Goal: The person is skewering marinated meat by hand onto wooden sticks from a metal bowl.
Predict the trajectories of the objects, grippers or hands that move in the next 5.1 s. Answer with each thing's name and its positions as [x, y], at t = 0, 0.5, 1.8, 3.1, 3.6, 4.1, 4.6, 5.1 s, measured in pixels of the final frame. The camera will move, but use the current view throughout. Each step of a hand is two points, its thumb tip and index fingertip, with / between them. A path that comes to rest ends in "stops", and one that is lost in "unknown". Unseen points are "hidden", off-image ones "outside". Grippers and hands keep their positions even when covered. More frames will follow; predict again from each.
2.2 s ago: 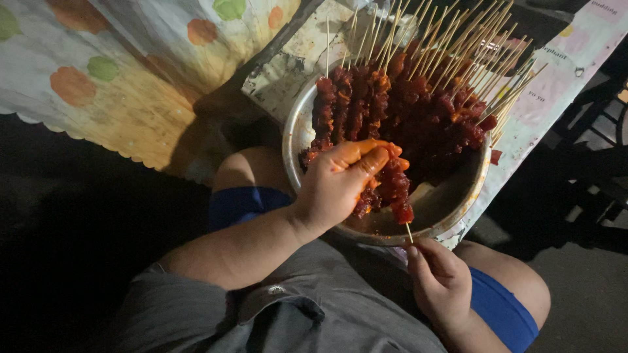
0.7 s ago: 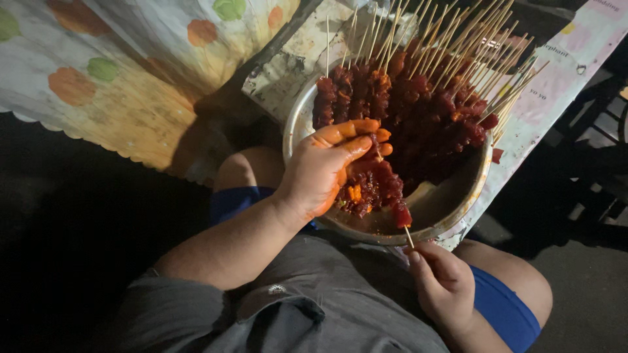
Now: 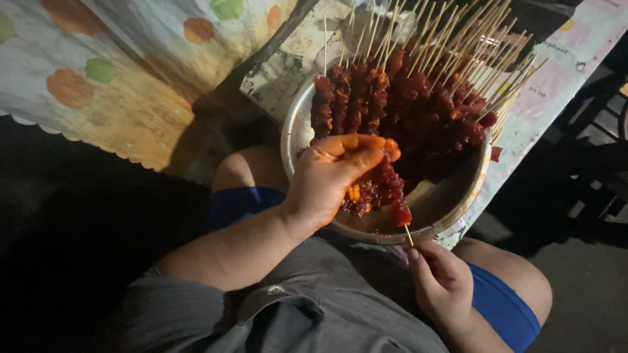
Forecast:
wooden skewer loaded with red meat: [395, 194] [395, 193] [398, 183] [394, 191] [391, 196] [403, 188] [406, 187] [410, 187]
red marinated meat strip: [383, 152] [383, 157] [393, 149] [383, 152] [390, 160] [397, 168] [400, 164] [404, 164]
left hand: [370, 149]/[383, 142] [367, 143]/[381, 144] [407, 195]/[413, 188] [394, 175]/[407, 159] [375, 158]/[394, 167] [348, 137]/[352, 125] [333, 194]/[333, 189] [338, 192]/[336, 187]
right hand: [413, 255]/[409, 247] [412, 255]/[409, 246] [409, 249]/[407, 242] [410, 252]/[403, 250] [406, 255]/[402, 250] [417, 250]/[411, 247] [423, 247]/[416, 241] [424, 247]/[417, 239]

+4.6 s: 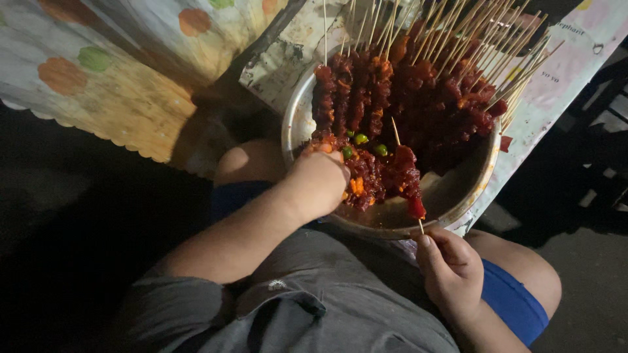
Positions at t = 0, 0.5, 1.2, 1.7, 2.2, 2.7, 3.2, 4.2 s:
wooden skewer loaded with red meat: [409, 180] [413, 180] [410, 181] [399, 188] [386, 193] [391, 195] [393, 196] [394, 189]
red marinated meat strip: [403, 158] [407, 158] [405, 159] [391, 168] [377, 177] [381, 178] hidden hidden
small marinated meat piece: hidden hidden hidden [356, 143] [355, 130] [363, 141] [370, 156] [377, 142]
left hand: [335, 188]/[335, 183] [340, 186]/[338, 181] [340, 188]/[342, 186] [359, 140]/[370, 134] [353, 118]/[366, 119] [361, 131]/[365, 131] [371, 147]/[377, 148] [387, 168]/[398, 169]
right hand: [426, 242]/[419, 235] [427, 241]/[421, 234] [426, 242]/[418, 236] [419, 248]/[411, 243] [410, 254]/[404, 246] stops

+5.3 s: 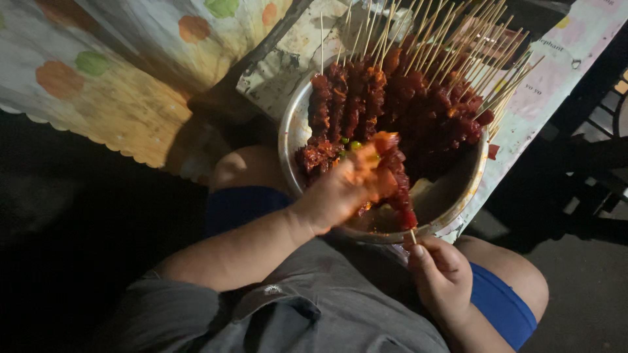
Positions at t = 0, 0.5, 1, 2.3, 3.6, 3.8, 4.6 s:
wooden skewer loaded with red meat: [398, 188] [460, 170] [474, 139] stops
small marinated meat piece: [387, 142] [401, 158] hidden hidden hidden hidden hidden
left hand: [386, 182]/[393, 145] [348, 151]/[344, 120] [371, 184]/[372, 159] [363, 196]/[366, 171] [350, 193]/[352, 191] [349, 193]/[347, 184] [366, 152]/[369, 160]
right hand: [417, 250]/[411, 247] [535, 193]/[526, 188] [525, 117]/[541, 101] [576, 106]/[571, 109] [422, 249]/[414, 238] [429, 252]/[422, 239] [423, 245]/[415, 238]

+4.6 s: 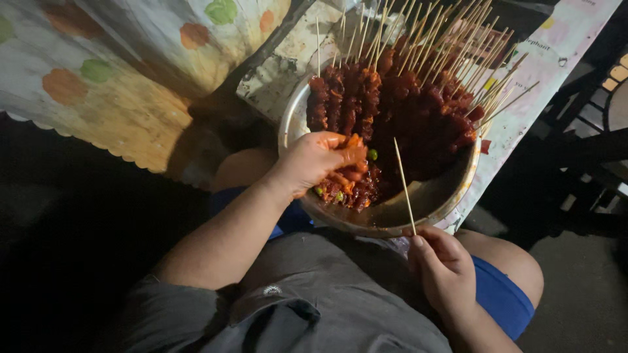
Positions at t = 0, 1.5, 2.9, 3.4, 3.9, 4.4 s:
wooden skewer: [405, 190] [387, 198] [387, 192] [393, 186] [401, 182] [401, 185]
orange fatty meat chunk: [355, 148] [368, 152] [383, 179] [396, 198] [405, 192] [405, 194]
left hand: [358, 148]/[362, 156] [358, 145]/[380, 147] [382, 173]/[399, 182] [397, 202]/[406, 195] [356, 162]/[354, 155] [357, 204]/[350, 207]
right hand: [418, 240]/[410, 232] [400, 246]/[397, 242] [401, 244]/[392, 243] [402, 239]/[399, 233] [411, 237]/[408, 232] [411, 241]/[406, 234]

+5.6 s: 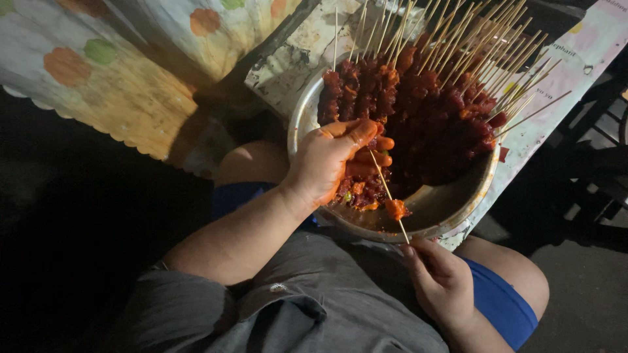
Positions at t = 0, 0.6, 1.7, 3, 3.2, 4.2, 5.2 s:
wooden skewer: [390, 197] [397, 200] [418, 191] [410, 193] [395, 198] stops
orange fatty meat chunk: [395, 209] [400, 207] [422, 203] [415, 204] [400, 210] [402, 211] [405, 212]
small red meat chunk: [371, 133] [380, 149] [417, 183] [409, 185] [393, 192] [393, 194] [398, 197]
dark red meat slice: hidden hidden hidden [371, 136] [368, 130] [375, 146] [389, 159]
left hand: [364, 124]/[380, 128] [375, 138]/[392, 143] [396, 163]/[397, 155] [371, 135]/[382, 138] [367, 129]/[379, 127] [370, 134]/[386, 139] [375, 148]/[400, 156]
right hand: [407, 254]/[403, 243] [407, 250]/[404, 242] [423, 248]/[418, 240] [420, 251]/[417, 242] [410, 253]/[407, 243] [410, 252]/[407, 241] [412, 252]/[409, 246]

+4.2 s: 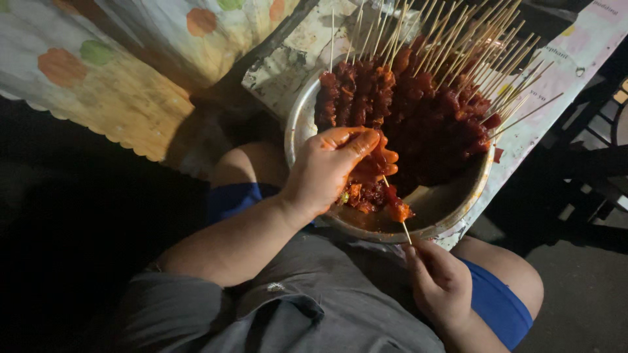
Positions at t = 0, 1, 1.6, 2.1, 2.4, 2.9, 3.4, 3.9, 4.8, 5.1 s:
wooden skewer: [392, 198] [397, 198] [397, 195] [399, 196] [408, 193] [402, 190] [399, 192] [424, 187] [411, 191] [388, 200]
orange fatty meat chunk: [400, 212] [403, 212] [404, 209] [404, 208] [412, 205] [408, 212] [405, 213] [427, 210] [418, 216] [400, 223]
small red meat chunk: [391, 195] [397, 197] [398, 193] [399, 193] hidden hidden hidden [426, 194] [414, 199] [392, 209]
dark red meat slice: [374, 147] [387, 161] [383, 148] [397, 164] [409, 174] [397, 170] [399, 184] [423, 177] [411, 184] [386, 195]
left hand: [368, 135]/[385, 140] [374, 149]/[399, 157] [382, 152]/[395, 146] [396, 158]/[410, 162] [399, 181]/[411, 163] [414, 205]/[421, 201] [401, 168]/[418, 176] [371, 198]/[373, 200] [377, 144]/[387, 136] [355, 119]/[377, 121]
right hand: [409, 252]/[406, 241] [411, 252]/[408, 246] [410, 251]/[409, 241] [411, 251]/[411, 242] [414, 249]/[411, 241] [410, 252]/[409, 245] [410, 252]/[408, 245] [426, 250]/[421, 242] [419, 254]/[415, 247] [406, 259]/[402, 250]

